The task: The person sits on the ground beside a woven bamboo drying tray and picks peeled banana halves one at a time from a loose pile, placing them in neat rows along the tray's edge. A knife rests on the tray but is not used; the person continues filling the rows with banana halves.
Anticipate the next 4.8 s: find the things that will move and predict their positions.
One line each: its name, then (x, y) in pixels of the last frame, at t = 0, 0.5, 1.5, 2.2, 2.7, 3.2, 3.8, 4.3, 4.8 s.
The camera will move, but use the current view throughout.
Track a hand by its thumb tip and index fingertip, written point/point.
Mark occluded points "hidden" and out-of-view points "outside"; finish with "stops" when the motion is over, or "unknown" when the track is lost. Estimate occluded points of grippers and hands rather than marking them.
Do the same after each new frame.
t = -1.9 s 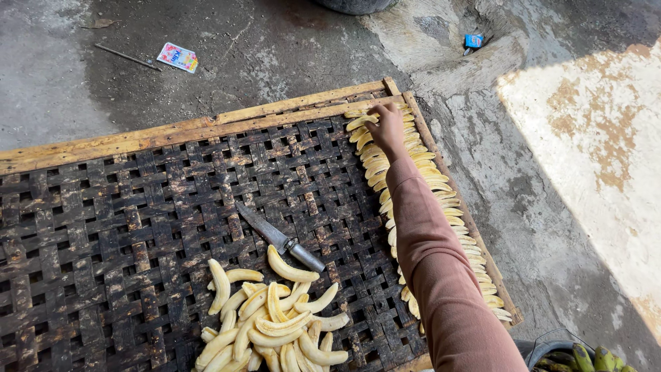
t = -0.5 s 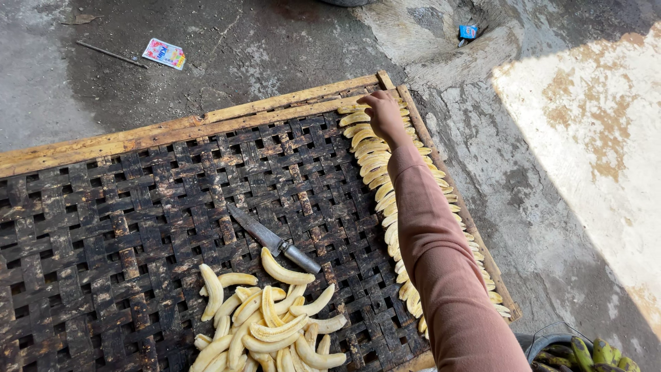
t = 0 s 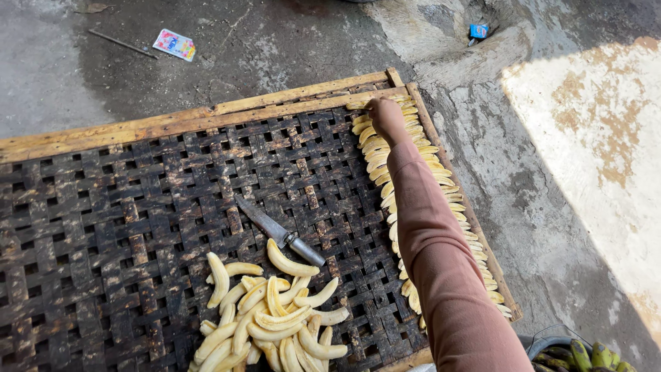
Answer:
peeled banana half: (357, 104) (375, 105) (375, 105) (375, 105) (375, 105) (375, 105) (375, 105) hidden hidden
peeled banana half: hidden hidden hidden hidden outside outside (377, 215) (362, 111) (373, 119)
peeled banana half: hidden hidden hidden hidden hidden outside outside outside (189, 360)
left hand: (176, 359)/(174, 338) outside outside outside outside outside (198, 369)/(202, 351) (134, 359)/(126, 341) (172, 347)/(177, 321)
right hand: (366, 109)/(364, 104) (270, 296)/(254, 286) outside outside outside outside (383, 203)/(379, 194) (363, 105)/(364, 100) (288, 204)/(280, 196)

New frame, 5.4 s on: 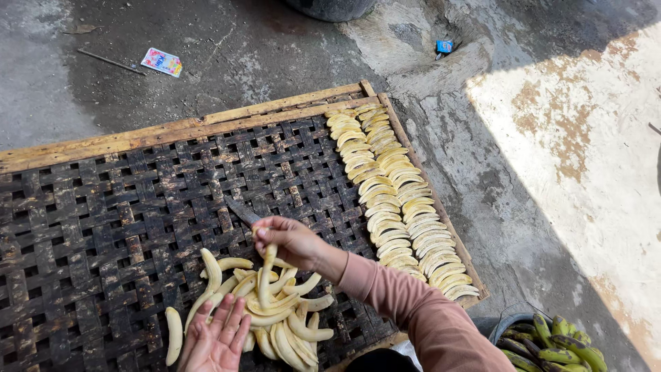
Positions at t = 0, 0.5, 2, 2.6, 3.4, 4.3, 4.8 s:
peeled banana half: (268, 265) (359, 113) (418, 339) outside stops
left hand: (203, 320)/(214, 303) (215, 334)/(220, 320) outside outside outside outside outside
right hand: (259, 238)/(252, 235) (359, 108)/(357, 103) (422, 370)/(412, 355) outside outside (287, 316)/(288, 302) outside

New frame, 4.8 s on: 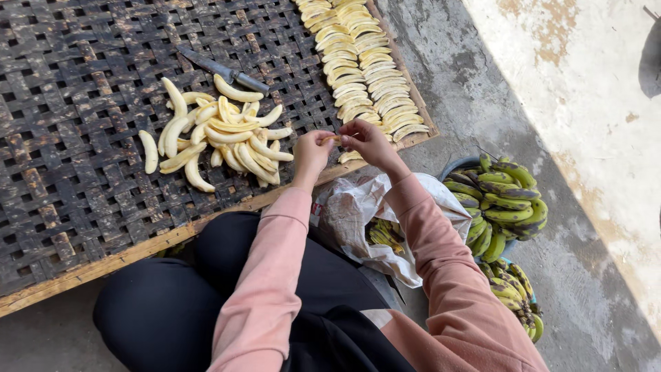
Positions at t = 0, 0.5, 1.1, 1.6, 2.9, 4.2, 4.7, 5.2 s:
peeled banana half: hidden hidden (278, 150) (333, 145) (340, 149) stops
peeled banana half: hidden hidden hidden (250, 151) (336, 143) stops
peeled banana half: hidden hidden hidden hidden (311, 145) hidden (332, 135) (332, 135)
peeled banana half: hidden hidden hidden hidden (285, 135) (299, 126) (331, 131) (333, 131)
peeled banana half: hidden hidden hidden hidden hidden hidden (300, 118) (333, 123)
left hand: (329, 140)/(328, 136) (331, 153)/(329, 153) (274, 151)/(234, 163) (270, 161)/(234, 155) (328, 151)/(308, 140) (317, 118)/(309, 119) (301, 119)/(287, 111) (262, 106)/(254, 100)
right hand: (340, 145)/(339, 135) (360, 158)/(361, 149) (294, 164)/(279, 139) (335, 136)/(331, 133) (355, 137)/(350, 128) (318, 135)/(316, 124) (334, 123)/(330, 119) (330, 113)/(326, 109)

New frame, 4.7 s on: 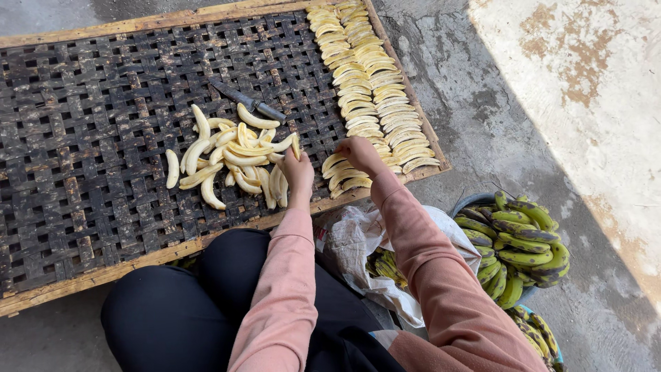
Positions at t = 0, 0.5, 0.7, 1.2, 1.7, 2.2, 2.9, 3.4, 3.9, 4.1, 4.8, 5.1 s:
peeled banana half: (295, 146) (329, 152) (320, 153) (320, 153) (320, 153) (320, 153) hidden hidden hidden hidden hidden hidden
peeled banana half: hidden (289, 158) (289, 158) (273, 158) (300, 131) (324, 140) (324, 140) (324, 140) (324, 140) (324, 140) hidden hidden
peeled banana half: hidden hidden hidden hidden hidden (284, 135) hidden hidden (321, 128) (321, 128) (321, 128) hidden
peeled banana half: hidden hidden hidden hidden hidden hidden (281, 154) (279, 141) (302, 111) (313, 122) (317, 123) hidden
peeled banana half: hidden hidden hidden hidden hidden hidden hidden hidden (285, 143) (284, 142) (305, 110) (302, 109)
left hand: (305, 147)/(293, 139) (266, 133)/(260, 128) (241, 131)/(234, 122) (248, 148)/(240, 134) (299, 142)/(291, 137) (278, 114)/(284, 108) (202, 125)/(198, 123) (273, 144)/(279, 145) (279, 121)/(280, 126) (283, 124)/(281, 119) (228, 102)/(208, 97) (206, 103)/(192, 97)
right hand: (337, 152)/(334, 148) (334, 142)/(330, 139) (318, 150)/(307, 146) (282, 170)/(281, 165) (305, 135)/(306, 127) (316, 129)/(313, 122) (295, 146)/(291, 140) (286, 145)/(280, 139) (300, 111)/(295, 108) (308, 118)/(305, 113) (311, 105)/(306, 103) (291, 139)/(286, 124)

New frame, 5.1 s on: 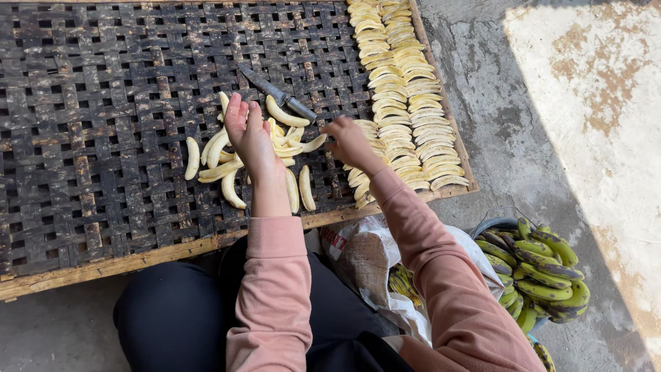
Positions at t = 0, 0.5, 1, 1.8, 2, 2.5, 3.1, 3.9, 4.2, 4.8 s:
peeled banana half: (314, 144) (323, 119) (345, 116) (350, 114) (350, 114) (350, 114) (350, 114) hidden hidden hidden
peeled banana half: hidden hidden hidden (288, 140) (291, 134) (345, 101) (346, 106) (346, 106) (346, 106) hidden
peeled banana half: hidden hidden (274, 135) (274, 135) (274, 135) (274, 135) (283, 125) (342, 103) stops
peeled banana half: hidden hidden hidden hidden hidden hidden hidden (295, 128) (291, 105) (342, 95)
left hand: (252, 106)/(235, 96) (244, 115)/(232, 105) (243, 107)/(230, 97) (219, 115)/(210, 105) (221, 113)/(213, 104) (238, 105)/(231, 96) (282, 146)/(282, 138) (300, 146)/(296, 140) (301, 114)/(288, 105) (292, 106)/(279, 95)
right hand: (327, 148)/(324, 132) (332, 121)/(319, 113) (353, 117)/(347, 110) (296, 159)/(290, 149) (300, 145)/(296, 137) (355, 95)/(344, 89) (286, 134)/(291, 119) (349, 84)/(358, 87) (346, 86)/(349, 81) (349, 98)/(350, 86)

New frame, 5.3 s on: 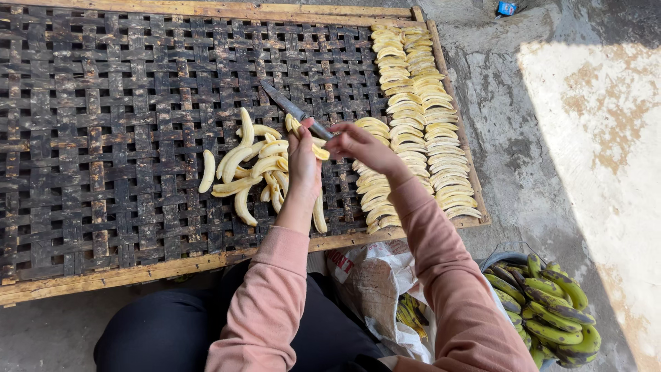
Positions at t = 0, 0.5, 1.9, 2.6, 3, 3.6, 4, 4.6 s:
peeled banana half: (315, 148) (359, 100) (367, 107) (367, 107) (367, 107) (367, 107) hidden hidden
peeled banana half: (291, 123) (291, 123) (352, 98) (364, 102) stops
peeled banana half: hidden hidden (287, 125) (337, 91) (364, 95) stops
peeled banana half: hidden hidden hidden hidden (297, 159) (292, 150) (312, 133) (365, 72)
peeled banana half: hidden hidden hidden hidden hidden hidden (302, 133) (304, 112)
left hand: (304, 128)/(313, 120) (287, 113)/(275, 104) (300, 122)/(296, 121) (295, 105)/(268, 95) (255, 99)/(239, 90) (265, 113)/(256, 106) (307, 134)/(313, 135) (315, 120)/(311, 112)
right hand: (343, 139)/(336, 131) (353, 105)/(352, 98) (356, 92)/(351, 89) (347, 82)/(342, 80) (313, 151)/(304, 131) (299, 175)/(298, 158) (316, 150)/(311, 136) (365, 70)/(361, 63)

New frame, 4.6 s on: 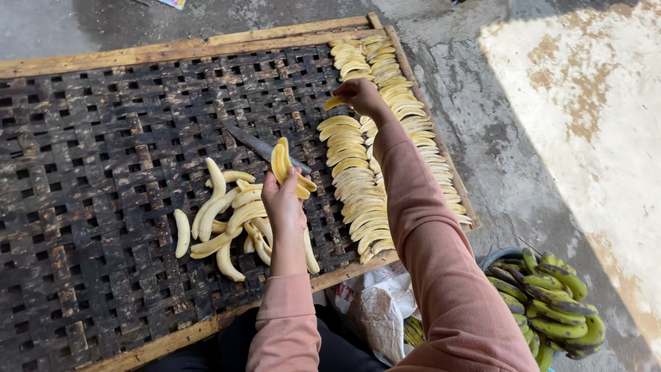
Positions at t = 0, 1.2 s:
peeled banana half: (278, 163) (327, 102)
left hand: (292, 170)/(286, 161) (280, 163)/(271, 147)

